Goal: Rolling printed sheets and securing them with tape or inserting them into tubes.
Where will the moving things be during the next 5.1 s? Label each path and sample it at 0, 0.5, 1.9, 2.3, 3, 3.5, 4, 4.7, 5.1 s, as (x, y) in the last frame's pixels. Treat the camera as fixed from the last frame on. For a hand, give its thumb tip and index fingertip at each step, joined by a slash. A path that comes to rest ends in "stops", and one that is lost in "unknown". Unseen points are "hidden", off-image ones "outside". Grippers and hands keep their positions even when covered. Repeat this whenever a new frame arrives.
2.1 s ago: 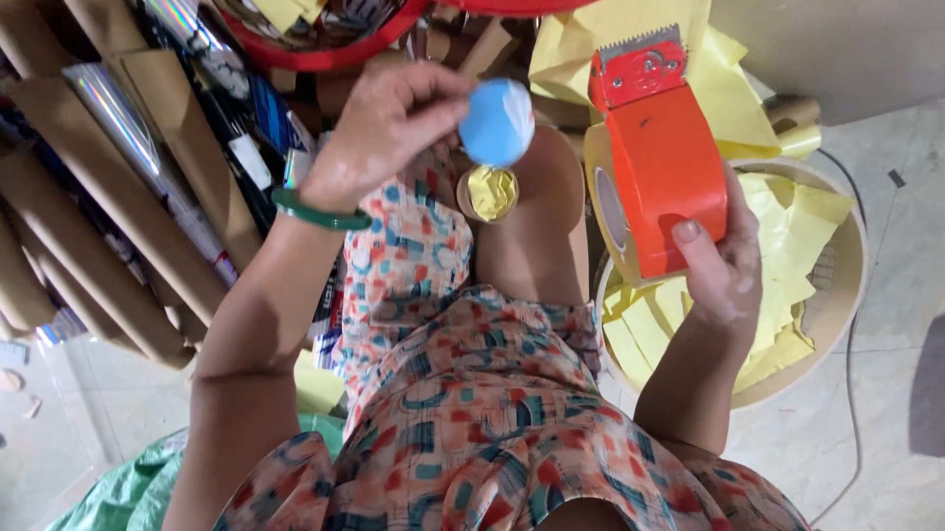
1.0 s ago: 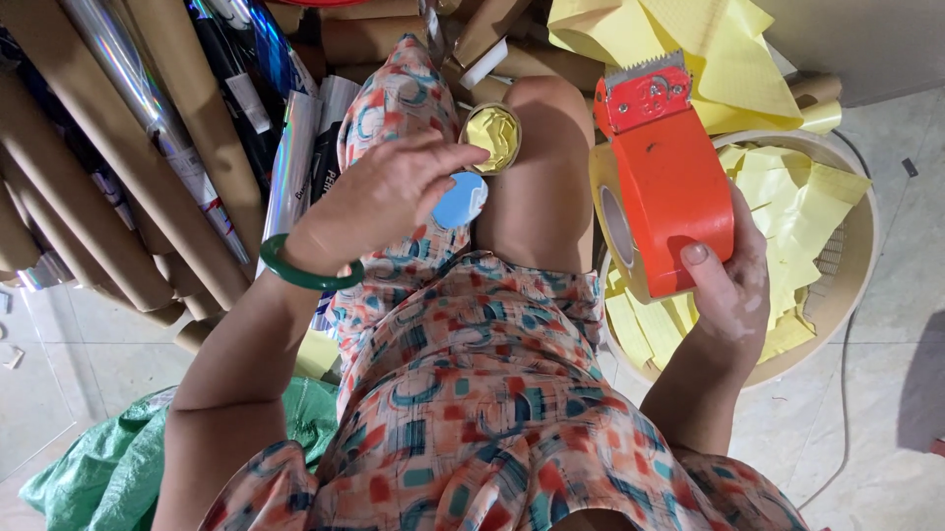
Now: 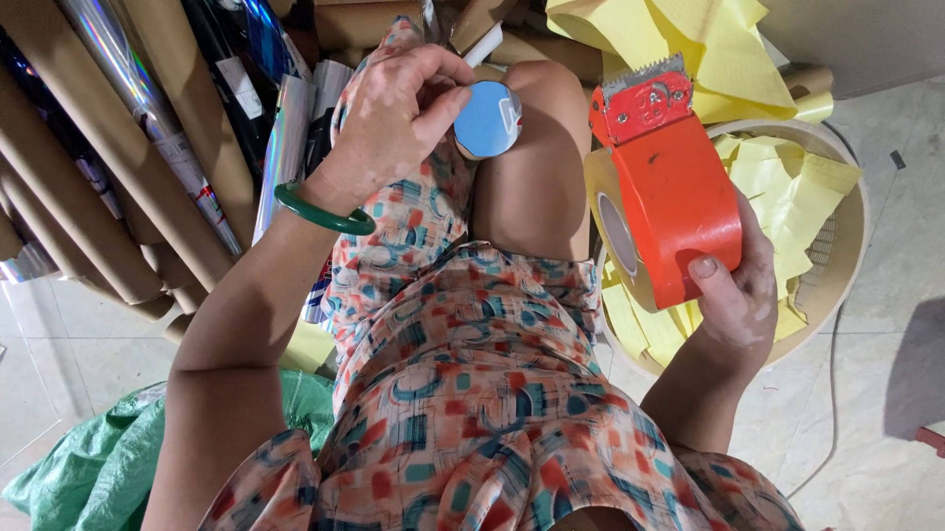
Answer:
orange tape dispenser with clear tape: (661, 192) (628, 211) (588, 208) (624, 179) (627, 246) (646, 214) (595, 187) (599, 183) (637, 210)
blue round cardboard cap: (487, 119) (492, 121) (492, 121) (503, 132) (486, 116) (486, 116) (486, 116) (470, 99) (485, 97)
brown cardboard tube with white label: (470, 150) (470, 150) (470, 150) (482, 160) (462, 145) (462, 145) (462, 145) (470, 129) (480, 129)
left hand: (462, 91)/(464, 77) (496, 76)/(494, 51) (465, 97)/(462, 37) (523, 132)/(482, 52) (488, 186)/(499, 52) (437, 75)/(446, 84) (419, 90)/(439, 70) (507, 123)/(453, 46) (508, 128)/(464, 71)
right hand: (696, 264)/(705, 179) (665, 297)/(670, 183) (595, 239)/(596, 168) (568, 246)/(583, 147) (684, 319)/(660, 203) (718, 277)/(678, 167) (615, 219)/(592, 159) (572, 258)/(584, 155) (656, 282)/(660, 199)

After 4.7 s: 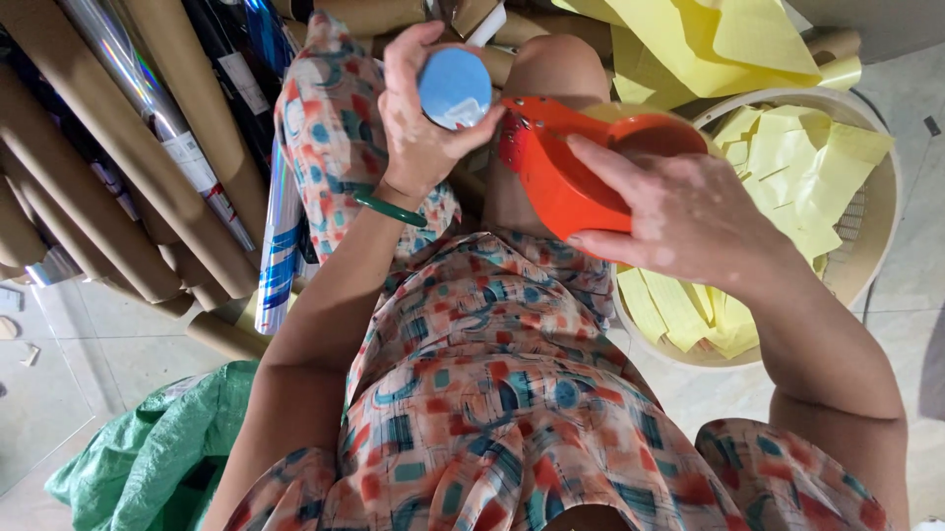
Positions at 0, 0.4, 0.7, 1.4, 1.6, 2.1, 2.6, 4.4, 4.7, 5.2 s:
orange tape dispenser with clear tape: (598, 165) (639, 192) (700, 203) (554, 177) (599, 170) (704, 143) (776, 161) (773, 143) (749, 161) (701, 183)
blue round cardboard cap: (455, 89) (473, 84) (460, 77) (481, 142) (486, 174) hidden hidden hidden hidden hidden
brown cardboard tube with white label: (452, 121) (467, 119) (456, 116) (476, 164) (482, 192) (471, 99) (490, 107) stops
left hand: (501, 109)/(436, 33) (504, 114)/(453, 58) (493, 126)/(453, 59) (450, 98)/(475, 101) (456, 161)/(478, 119) (462, 101)/(401, 21) (513, 139)/(479, 51) outside (503, 45)/(503, 39) (493, 40)/(482, 30)
right hand: (574, 245)/(581, 137) (662, 267)/(663, 179) (723, 280)/(745, 176) (576, 197)/(579, 141) (632, 204)/(631, 144) (763, 178)/(754, 125) (856, 218)/(833, 149) (825, 220)/(826, 145) (802, 228)/(803, 157) (751, 265)/(757, 162)

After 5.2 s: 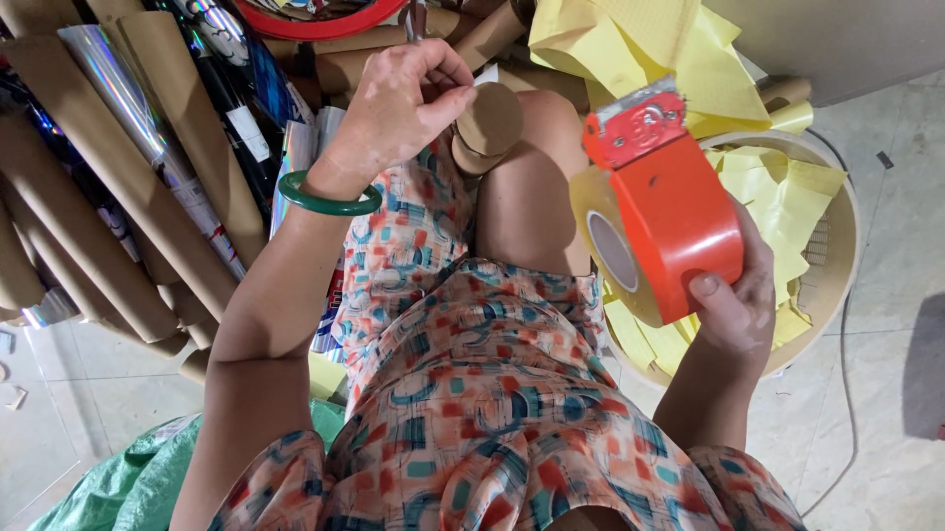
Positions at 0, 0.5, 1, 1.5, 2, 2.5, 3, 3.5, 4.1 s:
orange tape dispenser with clear tape: (657, 209) (616, 191) (602, 227) (574, 197) (587, 183) (605, 219) (613, 292) (551, 237) (571, 207)
brown cardboard tube with white label: (472, 155) (472, 155) (472, 155) (472, 155) (457, 144) (440, 177) (440, 177) (440, 177) (460, 162)
brown round cardboard cap: (489, 117) (471, 124) (471, 124) (471, 124) (457, 128) (447, 165) (447, 165) (447, 165) (454, 155)
left hand: (471, 89)/(461, 81) (533, 69)/(545, 74) (417, 86)/(411, 88) (461, 97)/(458, 59) (491, 161)/(466, 85) (499, 157)/(504, 99) (384, 79)/(396, 82) (459, 121)/(462, 88) (482, 147)/(476, 129)
right hand: (704, 280)/(705, 191) (661, 286)/(659, 169) (625, 258)/(618, 189) (578, 226)/(575, 161) (583, 246)/(568, 175) (653, 292)/(640, 185) (647, 340)/(631, 246) (558, 269)/(559, 198) (536, 284)/(539, 191)

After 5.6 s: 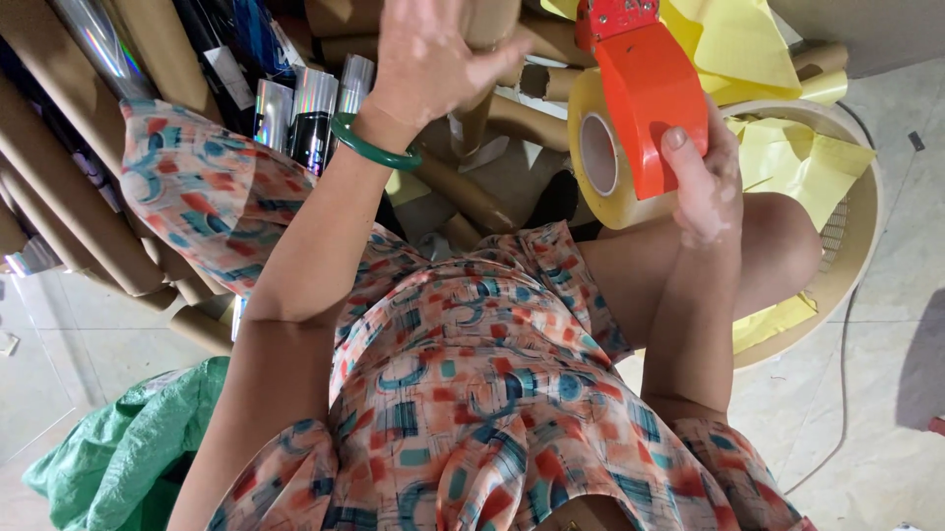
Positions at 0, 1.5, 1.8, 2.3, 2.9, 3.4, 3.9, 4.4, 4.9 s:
orange tape dispenser with clear tape: (638, 111) (728, 62) (775, 45) (726, 71) (648, 66) (564, 59) (553, 35) (485, 53) (485, 53)
brown cardboard tube with white label: (480, 66) (490, 101) outside outside outside (259, 88) (259, 88) (281, 92) outside
left hand: (524, 63)/outside (513, 126)/(459, 57) (455, 83)/(452, 59) (458, 89)/outside (374, 35)/outside (385, 37)/outside (465, 103)/(467, 78) (433, 122)/(419, 120) (377, 64)/(346, 33)
right hand: (670, 137)/(667, 85) (847, 80)/(816, 8) (890, 107)/(868, 18) (840, 86)/outside (711, 98)/(721, 58) (570, 101)/(608, 54) (519, 99)/(568, 47) (457, 128)/(452, 66) (417, 55)/outside

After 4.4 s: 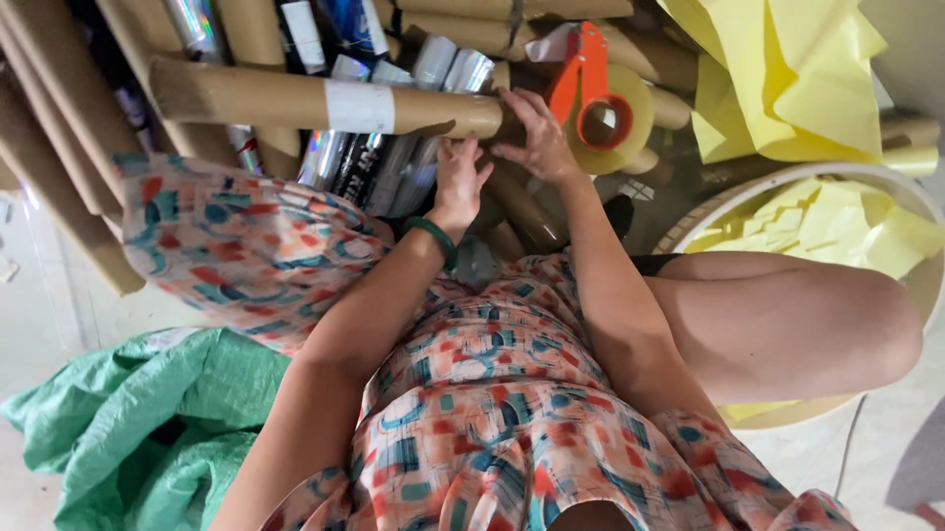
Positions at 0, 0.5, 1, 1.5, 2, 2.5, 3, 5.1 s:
brown cardboard tube with white label: (332, 103) (345, 23) hidden hidden hidden hidden hidden hidden
left hand: (474, 136)/(459, 128) (432, 80)/(404, 41) (378, 52)/(365, 6) (371, 40)/(372, 13) (392, 37)/(395, 14) (482, 74)/(494, 55) (377, 67)/(361, 45) outside
right hand: (498, 148)/(505, 86) (475, 77)/(481, 8) (442, 41)/outside (540, 43)/(540, 21) (623, 47)/(619, 36) outside (461, 23)/(452, 10) unknown

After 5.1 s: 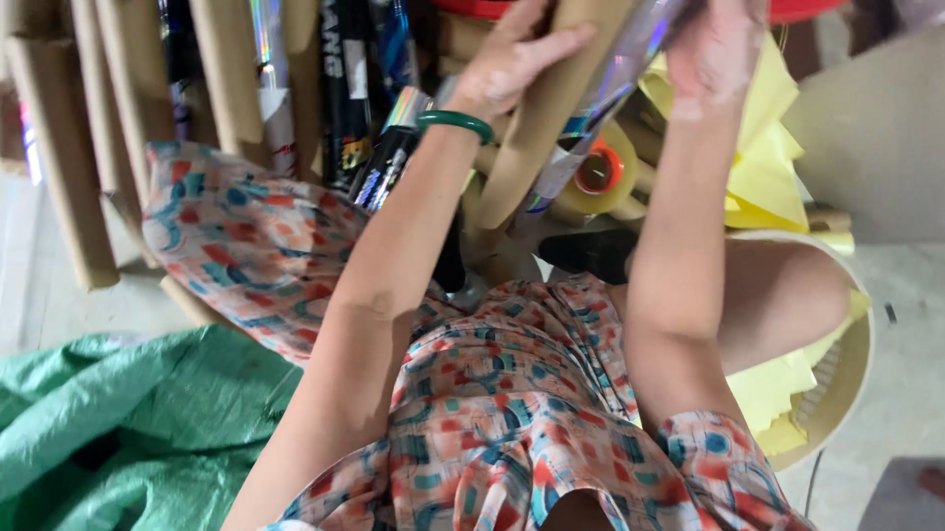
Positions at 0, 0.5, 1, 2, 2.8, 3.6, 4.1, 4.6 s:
holographic printed sheet roll: hidden hidden (606, 51) (491, 90) (488, 59) (533, 89) (532, 121) (579, 140)
plain brown cardboard tube: (549, 103) (502, 100) (456, 97) stops
long brown cardboard tube: (306, 81) (306, 81) (306, 81) (306, 81) (263, 143) (396, 121) (481, 115) (521, 118)
left hand: (588, 33)/outside (579, 21)/outside (598, 114)/(572, 42) (352, 84)/(308, 45) (349, 88)/(301, 43) outside (501, 17)/outside (504, 70)/(481, 19)

